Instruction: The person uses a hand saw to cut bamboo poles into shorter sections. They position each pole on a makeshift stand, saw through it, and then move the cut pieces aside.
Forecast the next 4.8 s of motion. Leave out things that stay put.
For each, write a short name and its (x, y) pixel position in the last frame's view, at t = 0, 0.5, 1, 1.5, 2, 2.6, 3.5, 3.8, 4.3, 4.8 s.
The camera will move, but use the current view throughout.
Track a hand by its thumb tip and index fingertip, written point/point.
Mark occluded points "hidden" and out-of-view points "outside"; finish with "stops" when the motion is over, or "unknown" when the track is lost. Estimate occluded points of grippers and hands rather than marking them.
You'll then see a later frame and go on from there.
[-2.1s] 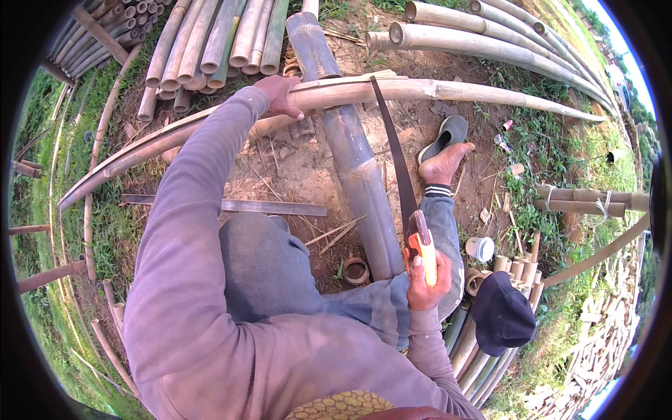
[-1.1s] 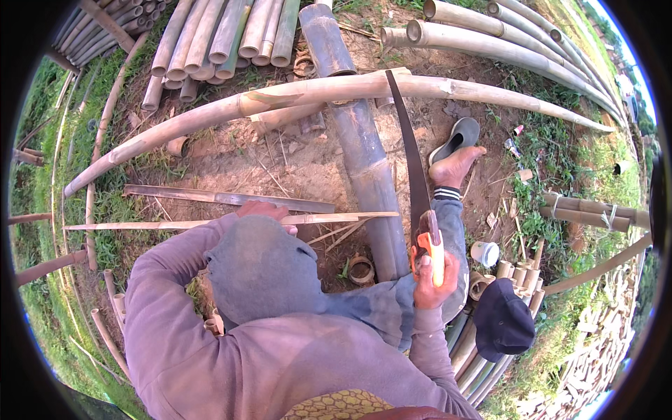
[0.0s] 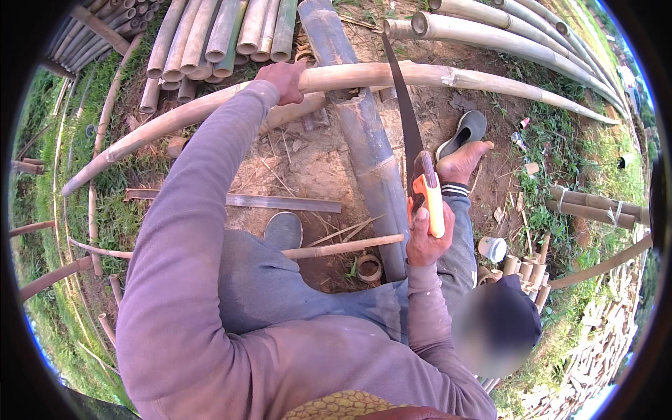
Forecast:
hand saw with orange handle: (414, 147) (412, 148) (412, 143) (415, 143) (418, 156) (415, 161) (412, 151) (403, 105) (406, 110) (399, 82)
pale bamboo pole section: (226, 99) (222, 99) (223, 99) (231, 97) (247, 92) (243, 95) (241, 96) (232, 99) (218, 102) (217, 102)
left hand: (297, 97)/(298, 73) (297, 95)/(297, 73) (297, 95)/(298, 73) (346, 81)/(340, 59) (381, 66)/(370, 63) (380, 68)/(369, 63) (381, 68)/(370, 65) (372, 62)/(364, 52) (275, 98)/(270, 78) (276, 98)/(272, 78)
right hand: (422, 211)/(434, 200) (421, 213)/(432, 201) (418, 205)/(426, 198) (429, 203)/(436, 188) (427, 217)/(441, 196) (430, 223)/(441, 199) (425, 208)/(435, 188) (416, 158)/(427, 140) (417, 165)/(430, 149) (410, 130)/(422, 114)

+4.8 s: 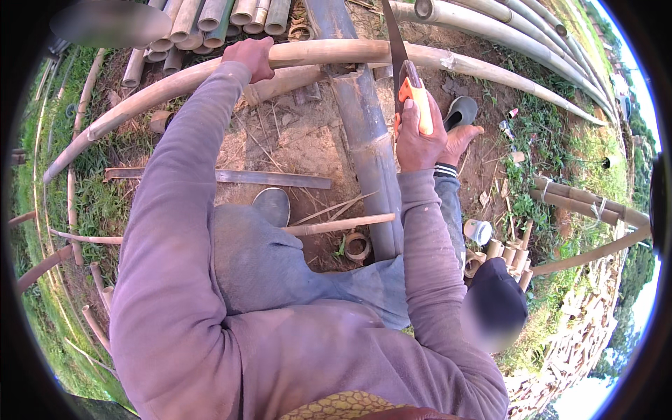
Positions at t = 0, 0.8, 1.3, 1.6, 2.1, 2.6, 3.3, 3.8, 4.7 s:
hand saw with orange handle: (400, 61) (412, 133) (409, 96) (408, 91) (413, 130) (417, 142) (408, 93) (415, 140) (397, 72)
right hand: (408, 108)/(421, 94) (426, 199)/(437, 180) (423, 152)/(428, 138) (427, 148)/(432, 134) (430, 190)/(436, 171) (432, 208)/(437, 189) (430, 150)/(434, 136) (429, 198)/(432, 181) (420, 114)/(422, 106)

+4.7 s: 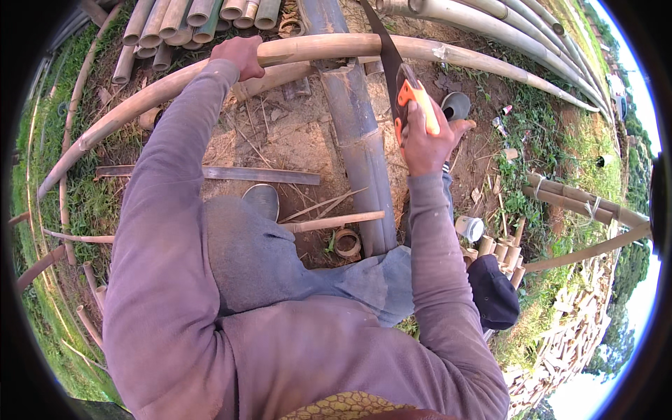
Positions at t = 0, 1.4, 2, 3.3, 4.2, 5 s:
hand saw with orange handle: (394, 68) (408, 114) (404, 100) (390, 49) (396, 121) (391, 130)
pale bamboo pole section: (194, 73) (198, 72) (201, 70) (200, 70) (194, 76) (194, 140)
left hand: (257, 67)/(253, 45) (263, 70)/(260, 48) (263, 68)/(261, 46) (262, 70)/(259, 48) (257, 74)/(255, 52) (266, 156)/(264, 126)
right hand: (415, 112)/(418, 104) (430, 172)/(434, 155) (421, 145)/(426, 131) (403, 49)/(402, 52) (408, 159)/(416, 144) (373, 173)/(400, 131)

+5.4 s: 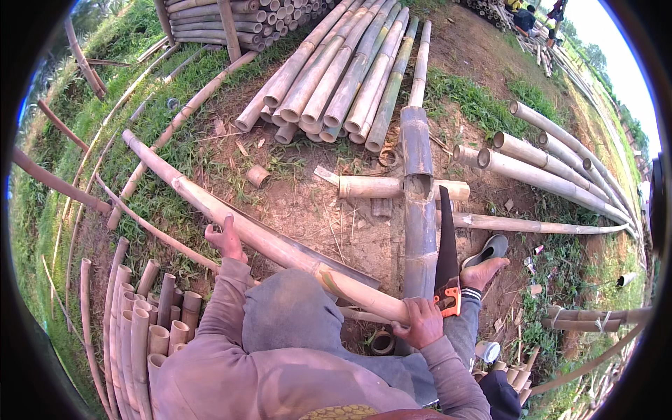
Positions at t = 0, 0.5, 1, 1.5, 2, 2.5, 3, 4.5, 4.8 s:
hand saw with orange handle: (447, 257) (447, 257) (447, 257) (447, 257) (447, 257) (450, 263) (455, 264) (501, 304) (501, 304)
pale bamboo pole section: (255, 236) (294, 200) (399, 171) (359, 99) (292, 69) (305, 55) stops
long tapered bamboo pole: (525, 226) (525, 226) (525, 226) (525, 226) (525, 226) (525, 226) (525, 226) (400, 206) (362, 182)
left hand: (233, 212)/(218, 215) (311, 220)/(306, 207) (393, 159)/(386, 153) (328, 212)/(336, 198) (281, 97)/(263, 93) (380, 184)/(383, 169) (442, 214)/(446, 208) (132, 181)/(116, 165) (234, 153)/(248, 149)
right hand: (396, 325)/(407, 301) (422, 358)/(440, 333) (415, 363)/(434, 340) (340, 180)/(346, 177) (372, 309)/(384, 293) (446, 315)/(466, 310) (448, 302)/(455, 303) (447, 197)/(432, 192) (292, 208)/(298, 201)

